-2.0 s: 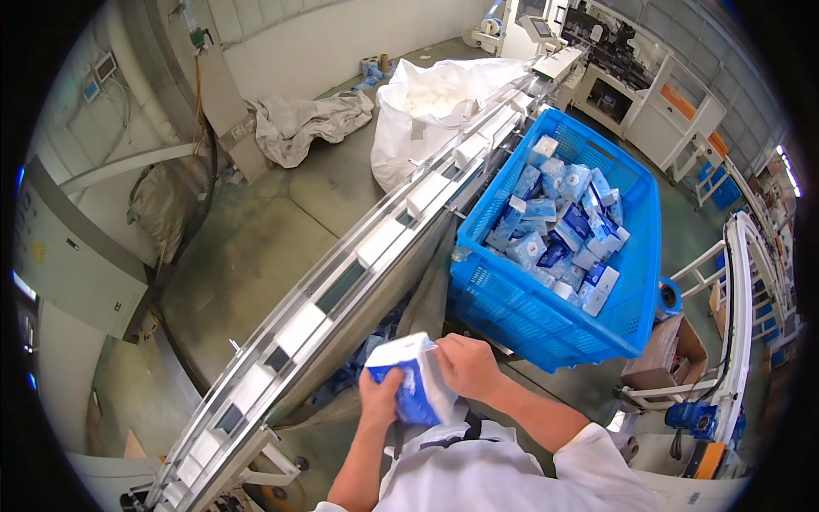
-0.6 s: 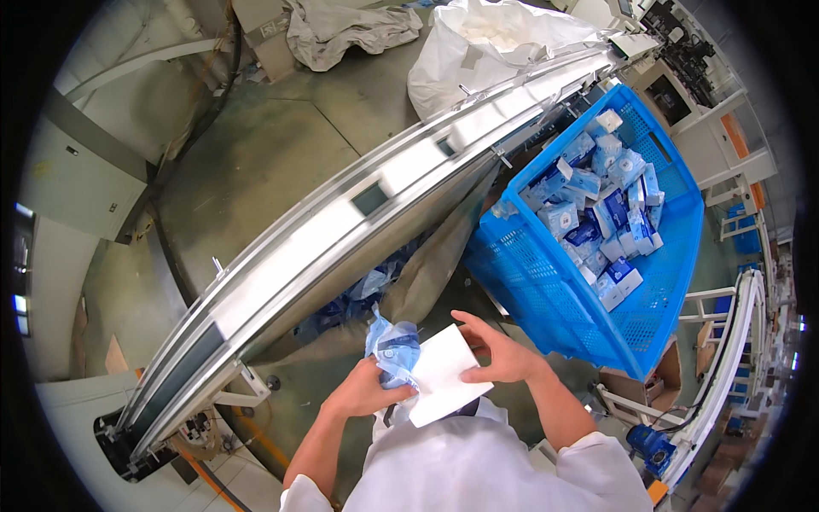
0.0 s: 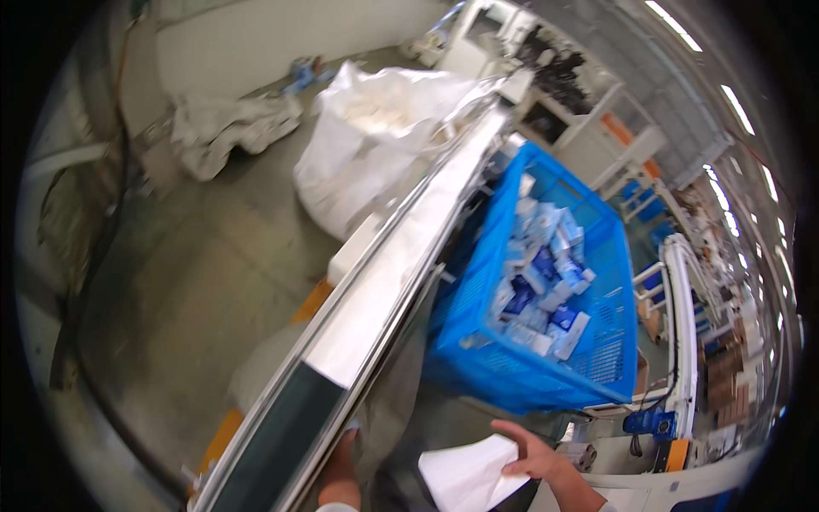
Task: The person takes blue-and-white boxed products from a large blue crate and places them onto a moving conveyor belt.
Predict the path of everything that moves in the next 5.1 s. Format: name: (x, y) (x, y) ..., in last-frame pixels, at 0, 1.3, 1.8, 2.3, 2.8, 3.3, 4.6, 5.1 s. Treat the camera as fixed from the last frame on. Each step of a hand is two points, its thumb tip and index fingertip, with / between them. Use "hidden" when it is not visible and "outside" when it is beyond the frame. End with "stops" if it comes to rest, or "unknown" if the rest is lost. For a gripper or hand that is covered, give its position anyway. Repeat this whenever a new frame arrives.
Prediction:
white tissue stack (blue-wrapped pack): (471, 474) (515, 490) (494, 491) outside (467, 489) (374, 281) hidden hidden
left hand: (363, 427)/(348, 421) (435, 473)/(430, 464) (407, 482)/(451, 460) outside/(424, 508) outside/(404, 469) (359, 294)/(352, 292) (369, 411)/(358, 406) (352, 423)/(345, 417)
right hand: (504, 473)/(495, 425) (565, 485)/(552, 440) (531, 484)/(518, 429) (543, 450)/(513, 416) (538, 387)/(520, 369) (469, 208)/(442, 224) (431, 435)/(416, 427) (463, 467)/(451, 455)

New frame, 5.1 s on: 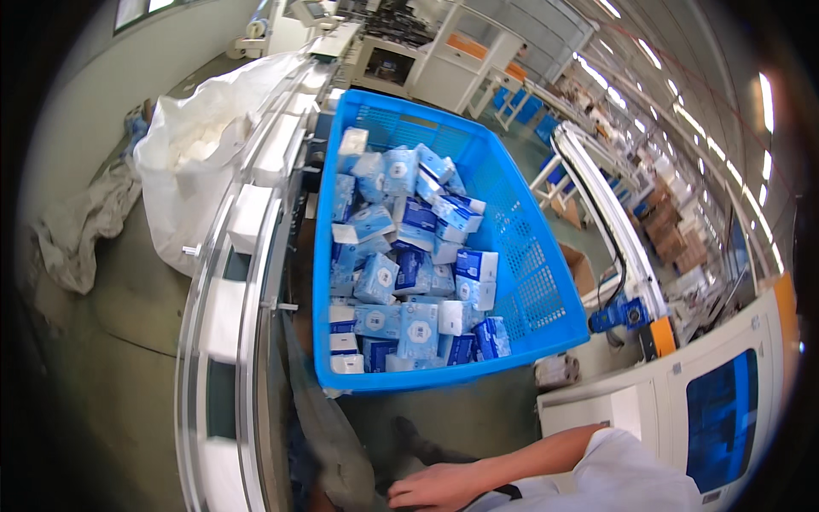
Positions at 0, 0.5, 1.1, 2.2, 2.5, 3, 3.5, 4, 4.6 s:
white tissue stack (blue-wrapped pack): (412, 270) (412, 270) (403, 271) (469, 458) (487, 470) (518, 435) (520, 436) (491, 480) (430, 499)
blue plastic wrapper: hidden hidden (400, 275) (455, 444) (467, 470) (504, 439) (510, 442) (495, 489) outside
left hand: (318, 471)/(308, 467) (314, 500)/(307, 495) outside (498, 466)/(429, 459) (448, 479)/(436, 455) (480, 446)/(457, 439) (494, 460)/(488, 455) (448, 501)/(448, 492) outside
right hand: outside/(400, 508) (472, 251)/(473, 246) (392, 281)/(418, 278) (494, 450)/(462, 417) (486, 430)/(449, 435) (538, 443)/(529, 387) (528, 439)/(511, 390) (506, 481)/(492, 447) (447, 493)/(440, 465)

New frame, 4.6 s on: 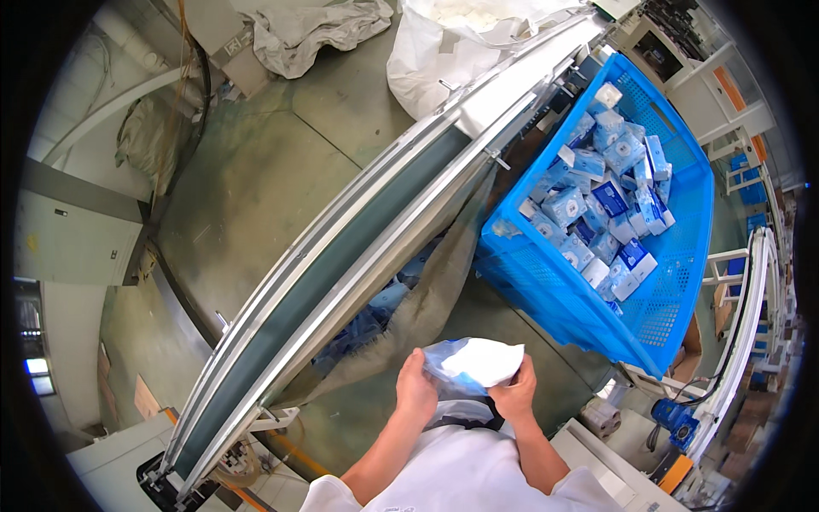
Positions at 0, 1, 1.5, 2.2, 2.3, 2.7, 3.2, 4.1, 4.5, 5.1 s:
white tissue stack (blue-wrapped pack): (479, 364) (481, 365) (494, 364) (555, 388) (565, 399) (561, 444) (478, 403) (444, 456) (457, 403) (407, 401)
blue plastic wrapper: (448, 367) (383, 312) hidden hidden hidden hidden hidden hidden hidden hidden
left hand: (420, 349)/(431, 347) (388, 321)/(388, 330) (493, 389)/(462, 330) (549, 410)/(539, 372) (556, 426)/(539, 379) (530, 463)/(523, 396) (443, 408)/(466, 385) (348, 371)/(365, 354) (351, 359)/(366, 341) (345, 414)/(371, 355)
right hand: (485, 378)/(505, 353) (489, 368)/(487, 338) (496, 388)/(508, 329) (596, 427)/(602, 362) (579, 425)/(602, 363) (586, 444)/(590, 382) (557, 374)/(532, 372) (487, 485)/(535, 402) (493, 392)/(507, 343) (447, 412)/(464, 337)

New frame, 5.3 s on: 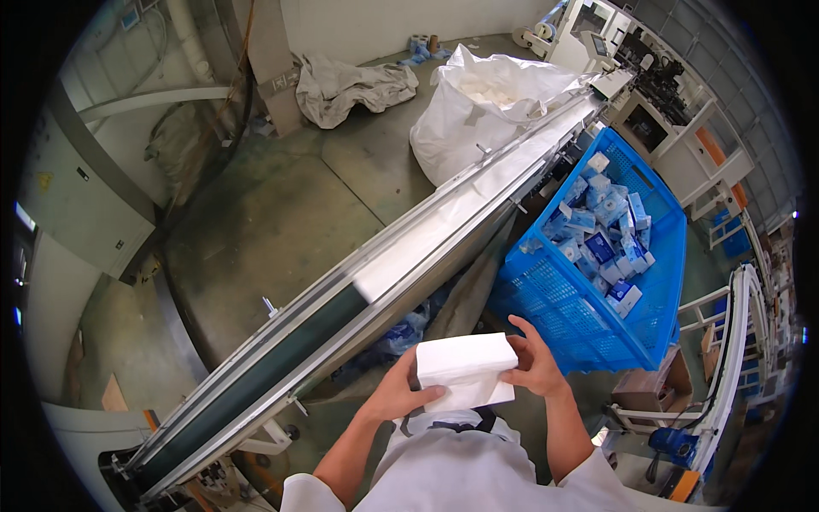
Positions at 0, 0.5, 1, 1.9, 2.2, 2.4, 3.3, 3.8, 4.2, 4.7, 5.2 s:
white tissue stack (blue-wrapped pack): (466, 371) (423, 386) (358, 275) hidden hidden hidden hidden hidden hidden hidden hidden
white tissue stack (blue-wrapped pack): (580, 292) (580, 292) (580, 292) (580, 291) (617, 229) (640, 218) (542, 335) (594, 388) (629, 389) (583, 394) (628, 429)
blue plastic wrapper: hidden hidden hidden (563, 304) (593, 243) (603, 233) (502, 335) (553, 383) (586, 382) (544, 383) (577, 414)
left hand: (444, 399)/(433, 349) (396, 390)/(389, 346) (336, 289)/(343, 282) (485, 268)/(473, 267) (559, 246)/(549, 233) (596, 229)/(570, 208) (479, 340)/(484, 313) (547, 374)/(536, 357) (579, 377)/(567, 362) (522, 381)/(532, 372) (566, 435)/(556, 409)
right hand: (508, 375)/(514, 318) (525, 321)/(516, 310) (445, 250)/(422, 262) (565, 299)/(561, 281) (612, 237)/(596, 243) (616, 232)/(599, 238) (542, 361)/(547, 330) (653, 374)/(657, 358) (634, 368)/(623, 360) (609, 365)/(603, 357) (613, 360)/(597, 356)

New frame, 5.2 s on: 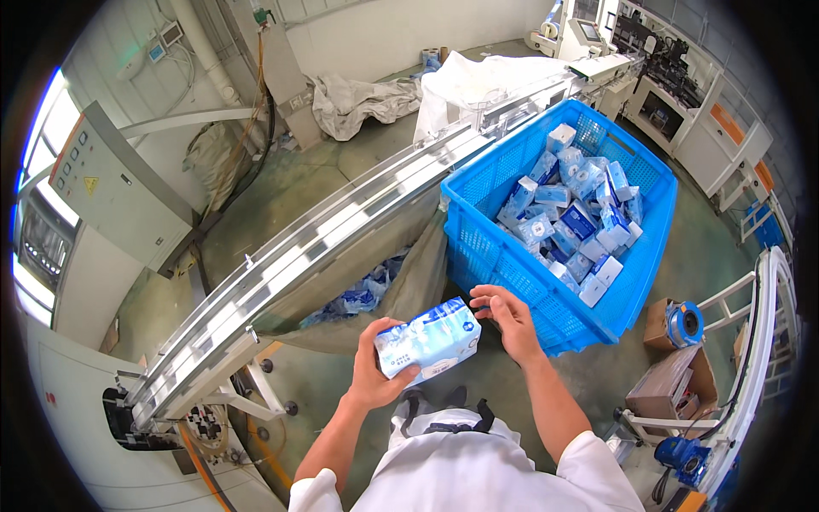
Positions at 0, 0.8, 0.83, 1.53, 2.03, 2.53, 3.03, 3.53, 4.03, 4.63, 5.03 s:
white tissue stack (blue-wrapped pack): (427, 340) (406, 305) (403, 304) (383, 328) (396, 301) (431, 308) (346, 250) (350, 283) (382, 189) (406, 197) (407, 171)
blue plastic wrapper: (427, 340) (406, 305) (403, 304) (365, 313) (376, 291) (371, 302) hidden hidden hidden hidden hidden
left hand: (416, 364)/(390, 320) (418, 337)/(381, 309) (414, 335)/(379, 308) (359, 340)/(368, 318) (372, 313)/(368, 297) (371, 314)/(363, 310) (324, 276)/(331, 257) (314, 268)/(350, 255) (315, 212)/(332, 208) (350, 195)/(366, 192) (389, 173)/(382, 177)
right hand: (495, 297)/(478, 292) (430, 302)/(436, 290) (428, 303)/(431, 293) (389, 311)/(399, 283) (396, 304)/(438, 260) (432, 308)/(472, 281) (326, 291)/(330, 260) (420, 218)/(411, 215) (403, 190)/(412, 158) (428, 162)/(415, 122) (428, 160)/(426, 143)

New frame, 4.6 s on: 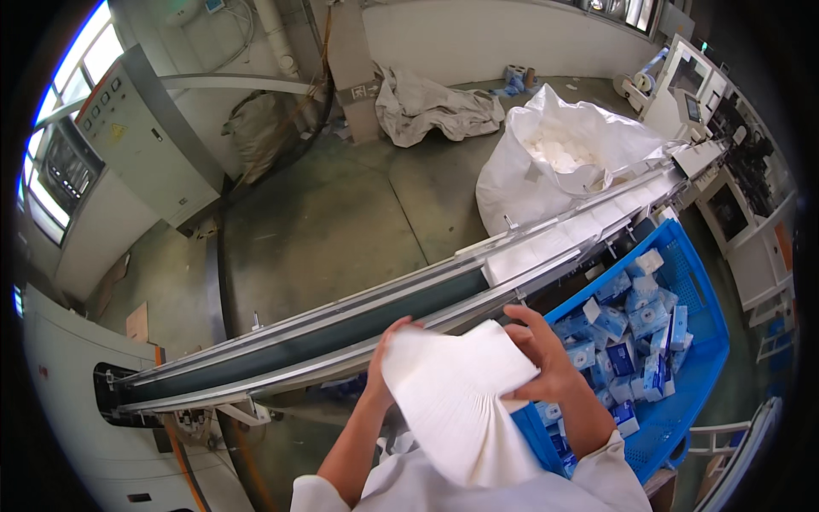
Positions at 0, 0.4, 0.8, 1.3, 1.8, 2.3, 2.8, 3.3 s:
white tissue stack (blue-wrapped pack): (458, 390) (471, 328) (447, 320) (480, 263) (500, 257) (500, 263) (531, 279) hidden
left hand: (390, 330)/(412, 321) (447, 336)/(437, 312) (432, 318)/(423, 291) (459, 268)/(460, 270) (478, 260)/(477, 262) (482, 265)/(481, 272) (515, 287)/(513, 281) (491, 373)/(485, 365)
right hand: (503, 389)/(509, 302) (503, 326)/(508, 280) (556, 276)/(545, 259) (530, 248)/(506, 259) (545, 241)/(529, 247) (589, 244)/(573, 245) (613, 378)/(613, 374) (613, 410)/(618, 409)

